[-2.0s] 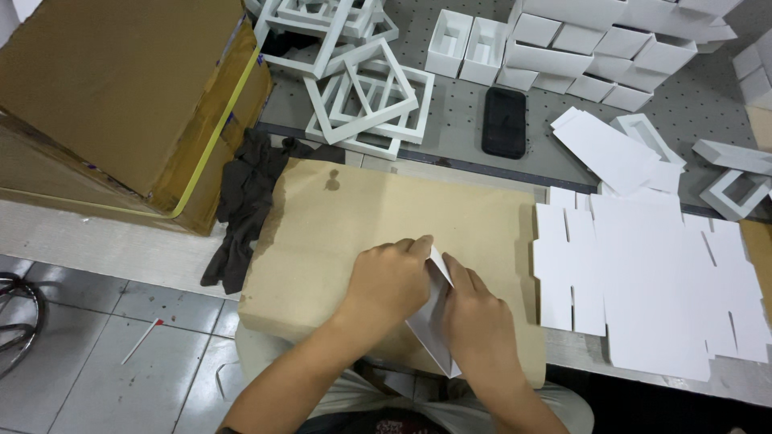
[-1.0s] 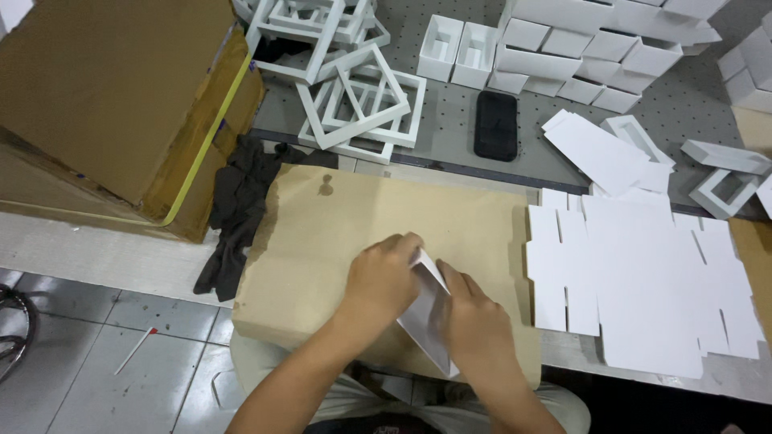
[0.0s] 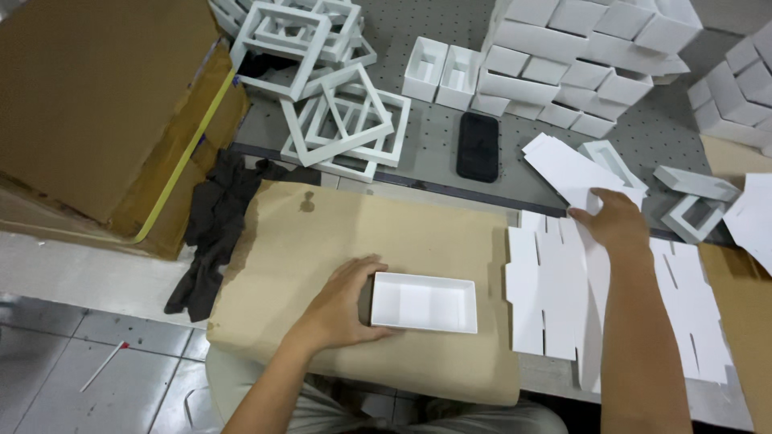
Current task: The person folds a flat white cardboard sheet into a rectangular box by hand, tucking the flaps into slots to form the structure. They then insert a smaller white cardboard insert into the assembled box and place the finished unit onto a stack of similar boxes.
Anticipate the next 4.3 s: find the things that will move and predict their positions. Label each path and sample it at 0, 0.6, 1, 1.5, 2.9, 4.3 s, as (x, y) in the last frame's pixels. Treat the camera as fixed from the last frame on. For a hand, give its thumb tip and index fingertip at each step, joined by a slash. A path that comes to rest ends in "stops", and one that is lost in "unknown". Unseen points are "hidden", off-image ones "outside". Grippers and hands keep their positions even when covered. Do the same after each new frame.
small flat white card liner: (575, 175) (581, 164) (440, 311) (425, 309) stops
white rectangular frame insert: (692, 217) (692, 217) (692, 217) (692, 217) (696, 213) (452, 305)
right hand: (571, 210)/(594, 189) (596, 192)/(597, 177) (477, 340)/(467, 314) (447, 335)/(439, 313) (661, 215)/(658, 211) (479, 347)/(491, 292)

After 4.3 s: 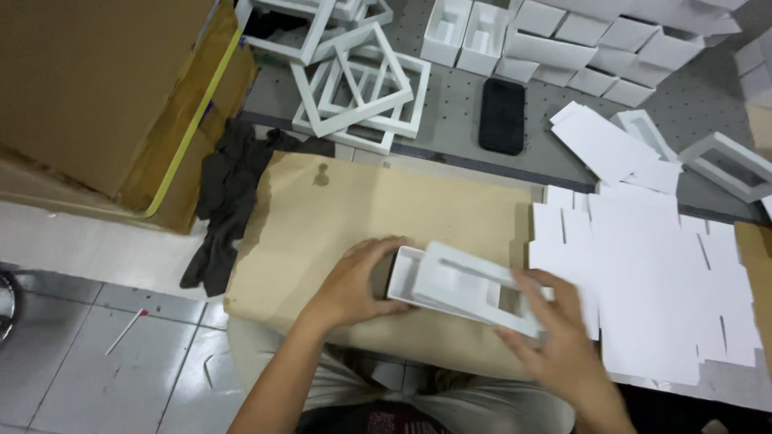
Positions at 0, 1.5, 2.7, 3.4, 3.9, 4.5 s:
white cardboard box: (444, 281) (446, 285) (447, 286) (445, 287) (455, 259) outside
small flat white card liner: (449, 287) (446, 288) (444, 288) (445, 290) (454, 263) hidden
white rectangular frame insert: (478, 288) (447, 284) (447, 284) (445, 286) (456, 256) outside
left hand: (409, 311)/(407, 242) (403, 279)/(407, 244) (407, 262)/(410, 249) (414, 328)/(415, 242) (416, 281)/(411, 272) outside
right hand: (501, 329)/(517, 274) (473, 285)/(471, 263) (477, 276)/(466, 260) (482, 312)/(463, 264) (474, 305)/(491, 273) (430, 303)/(460, 260)

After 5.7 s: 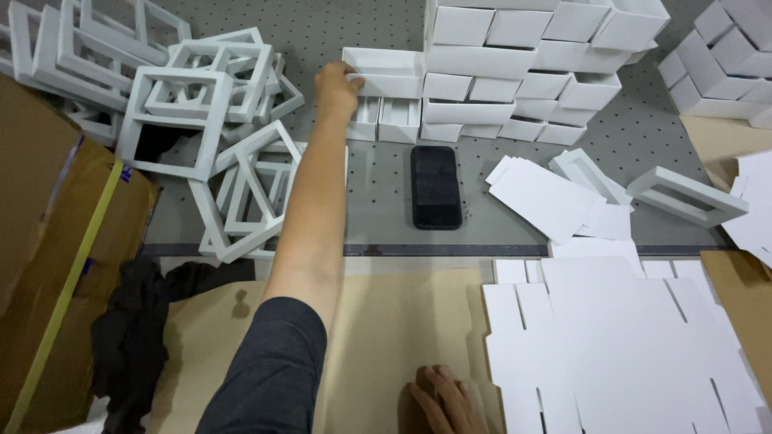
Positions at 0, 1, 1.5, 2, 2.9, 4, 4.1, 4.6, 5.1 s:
white die-cut cardboard sheet: (621, 356) (621, 356) (621, 356) (621, 356) (617, 352) (549, 337) (471, 340) (381, 366) (377, 365)
white die-cut cardboard sheet: hidden hidden hidden hidden hidden (550, 353) (471, 355) (375, 380) hidden
left hand: (360, 80)/(355, 73) (316, 354)/(354, 332) outside/(337, 391) outside/(346, 393) outside/(348, 395) outside/(316, 410) outside/(269, 396) outside/(246, 404) outside/(256, 419)
right hand: (395, 433)/(409, 386) outside/(422, 413) (484, 409)/(503, 370) (495, 386)/(522, 353) (651, 430)/(698, 431) outside outside/(559, 431) outside outside

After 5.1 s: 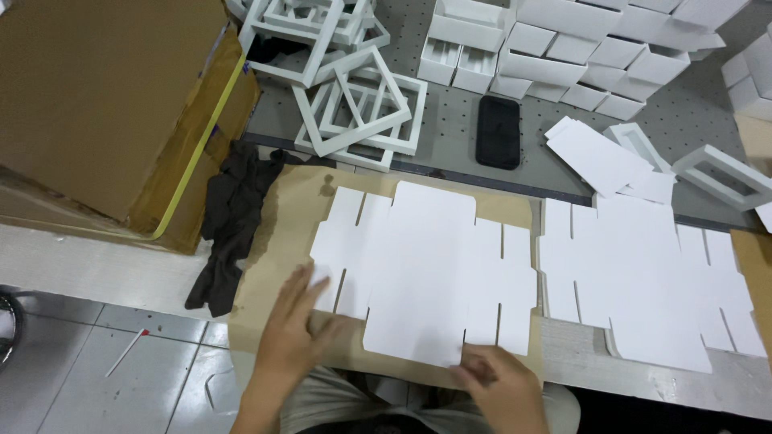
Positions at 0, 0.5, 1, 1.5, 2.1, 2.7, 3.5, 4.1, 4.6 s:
left hand: (342, 320)/(327, 281) (393, 358)/(385, 317) (398, 371)/(393, 308) (370, 320)/(391, 304) (367, 341)/(394, 311) (388, 308)/(406, 302) (394, 296)/(411, 287) (421, 270)/(423, 242) (425, 270)/(426, 241)
right hand: (450, 374)/(461, 360) (427, 370)/(432, 335) (439, 363)/(435, 335) (477, 342)/(447, 314) (467, 354)/(451, 326) (443, 312)/(444, 302) (453, 302)/(453, 295) (448, 277)/(438, 254) (429, 285)/(435, 258)

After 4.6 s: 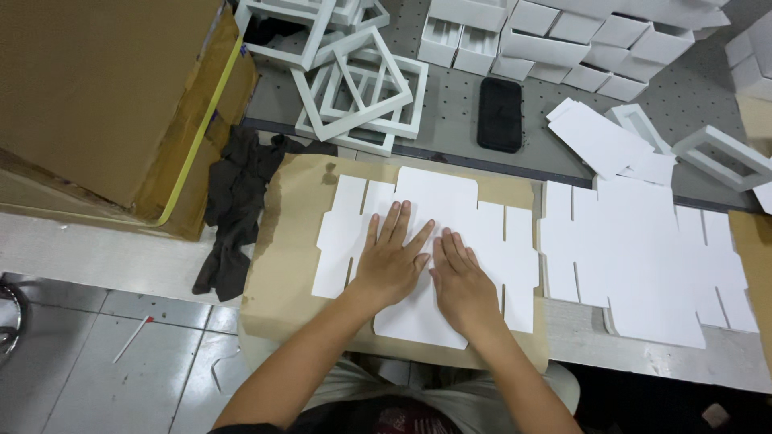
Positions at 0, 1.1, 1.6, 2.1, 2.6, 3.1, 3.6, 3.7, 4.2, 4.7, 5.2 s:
white die-cut cardboard sheet: (428, 248) (429, 249) (429, 249) (429, 250) (443, 236) (438, 247) (441, 250) (442, 248) (441, 241) stops
left hand: (429, 252)/(429, 224) (423, 285)/(427, 244) (420, 279)/(426, 242) (303, 258)/(310, 215) (369, 325)/(370, 320) (409, 316)/(412, 320) (399, 339)/(412, 331) (401, 349)/(415, 327) (409, 292)/(432, 281) (431, 316)/(431, 288) (429, 270)/(445, 248)
right hand: (432, 267)/(438, 241) (438, 280)/(433, 254) (439, 279)/(434, 253) (452, 265)/(438, 259) (547, 255)/(513, 267) (428, 367)/(433, 312) (551, 297)/(545, 279) (558, 294)/(557, 273) (455, 297)/(459, 278) (448, 314)/(447, 287) (462, 265)/(468, 270)

